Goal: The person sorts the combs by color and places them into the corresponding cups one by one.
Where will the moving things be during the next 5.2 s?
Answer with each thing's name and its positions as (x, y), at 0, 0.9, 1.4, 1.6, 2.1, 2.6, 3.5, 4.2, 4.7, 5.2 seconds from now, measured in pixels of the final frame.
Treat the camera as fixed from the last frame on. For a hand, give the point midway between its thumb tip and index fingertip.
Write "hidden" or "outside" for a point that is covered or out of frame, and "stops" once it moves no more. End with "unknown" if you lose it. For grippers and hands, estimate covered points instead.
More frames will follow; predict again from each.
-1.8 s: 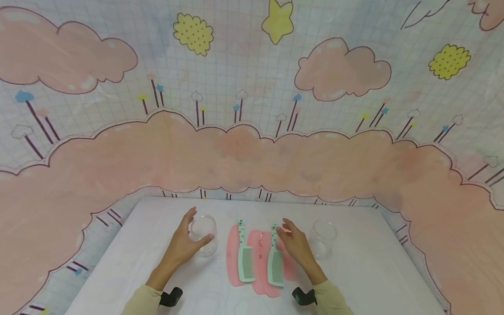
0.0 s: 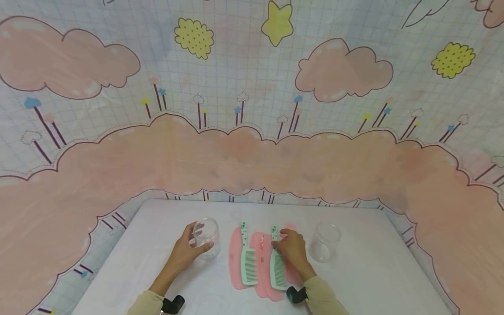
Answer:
mint green comb with patterned handle: (276, 257) (279, 256) (280, 250) (279, 248) (278, 239) (276, 232) (256, 222) (238, 209) (225, 204) (216, 204)
right hand: (272, 237) (270, 238) (273, 232) (273, 229) (272, 221) (269, 215) (253, 205) (236, 195) (227, 192) (215, 191)

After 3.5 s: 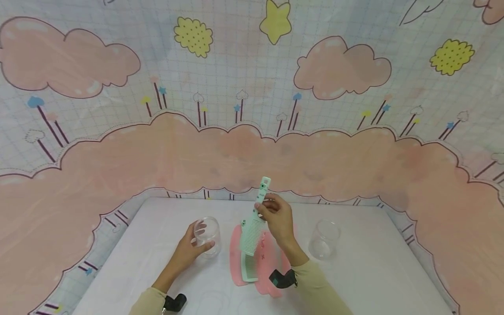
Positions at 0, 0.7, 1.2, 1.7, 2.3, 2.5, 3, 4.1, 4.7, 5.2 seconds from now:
mint green comb with patterned handle: (256, 219) (237, 206) (225, 201) (216, 201) (211, 214) (210, 217) (208, 224) (210, 225) (207, 221) (207, 221)
right hand: (253, 202) (236, 192) (227, 189) (215, 189) (209, 201) (207, 204) (203, 210) (210, 213) (226, 207) (237, 213)

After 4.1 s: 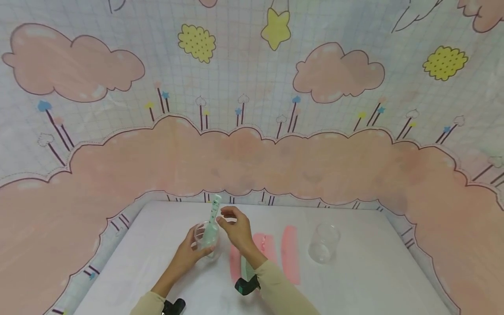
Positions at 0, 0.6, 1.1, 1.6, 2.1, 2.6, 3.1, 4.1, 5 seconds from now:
mint green comb with patterned handle: (247, 255) (247, 255) (247, 255) (247, 255) (247, 255) (248, 251) (247, 249) (248, 248) (253, 237)
right hand: (213, 214) (230, 207) (240, 213) (242, 221) (242, 229) (242, 231) (241, 231) (239, 231) (246, 219)

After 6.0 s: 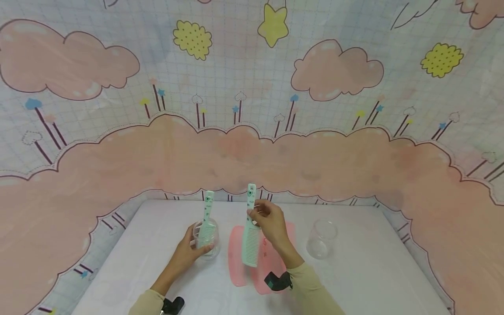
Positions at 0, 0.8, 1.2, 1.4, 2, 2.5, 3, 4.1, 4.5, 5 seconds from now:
mint green comb with patterned handle: (251, 226) (238, 213) (232, 210) (227, 208) (218, 202) (213, 211) (208, 219) (206, 226) stops
right hand: (245, 207) (233, 197) (229, 196) (228, 194) (219, 190) (212, 197) (204, 204) (202, 216) (205, 216) (217, 215)

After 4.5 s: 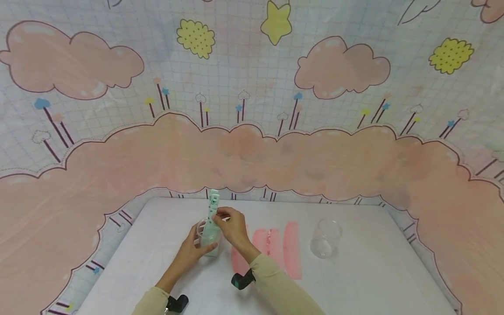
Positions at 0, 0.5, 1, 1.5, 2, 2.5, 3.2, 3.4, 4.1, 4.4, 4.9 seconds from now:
right hand: (209, 214) (220, 213) (239, 212) (260, 214) (282, 218) (308, 225) (331, 227) (328, 228) (322, 230) stops

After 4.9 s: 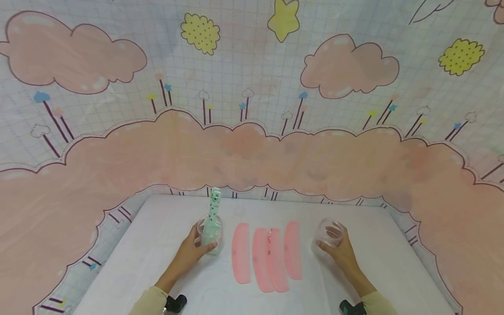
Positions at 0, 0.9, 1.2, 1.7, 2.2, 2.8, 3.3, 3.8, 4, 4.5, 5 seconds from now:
pink comb with printed decoration: (276, 260) (276, 260) (276, 260) (276, 260) (276, 260) (276, 260) (276, 260) (279, 260) (283, 259) (288, 257) (299, 266)
plain pink comb: (292, 250) (292, 250) (292, 250) (292, 250) (292, 250) (292, 250) (292, 250) (294, 250) (299, 250) (303, 249) (303, 247)
left hand: (204, 230) (195, 219) (209, 223) (235, 227) (253, 237) (261, 240) (263, 241) (267, 241) (272, 241) (273, 241) (280, 244)

